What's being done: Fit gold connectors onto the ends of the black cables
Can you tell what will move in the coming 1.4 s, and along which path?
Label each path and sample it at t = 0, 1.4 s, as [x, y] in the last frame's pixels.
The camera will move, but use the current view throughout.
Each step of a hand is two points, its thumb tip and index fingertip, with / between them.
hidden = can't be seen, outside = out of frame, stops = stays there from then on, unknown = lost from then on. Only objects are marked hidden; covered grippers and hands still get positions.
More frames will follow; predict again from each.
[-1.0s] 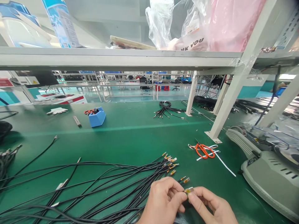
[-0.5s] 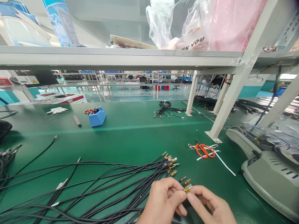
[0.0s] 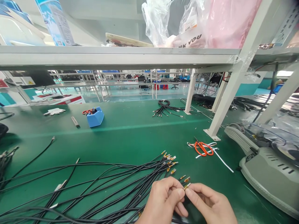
black cable with gold connector: [185, 188] [190, 207]
left hand: [188, 189]/[185, 199] [192, 202]/[190, 221]

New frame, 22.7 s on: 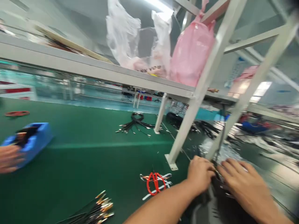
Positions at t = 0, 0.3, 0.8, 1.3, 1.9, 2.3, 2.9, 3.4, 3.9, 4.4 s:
left hand: [218, 174]/[222, 174] [217, 171]/[220, 174] [216, 172]/[221, 173] [215, 173]/[222, 173] [216, 174]/[224, 171] [214, 174]/[220, 170] [212, 183]/[228, 182] [214, 189]/[227, 185] [214, 191]/[225, 188] [215, 193]/[224, 187]

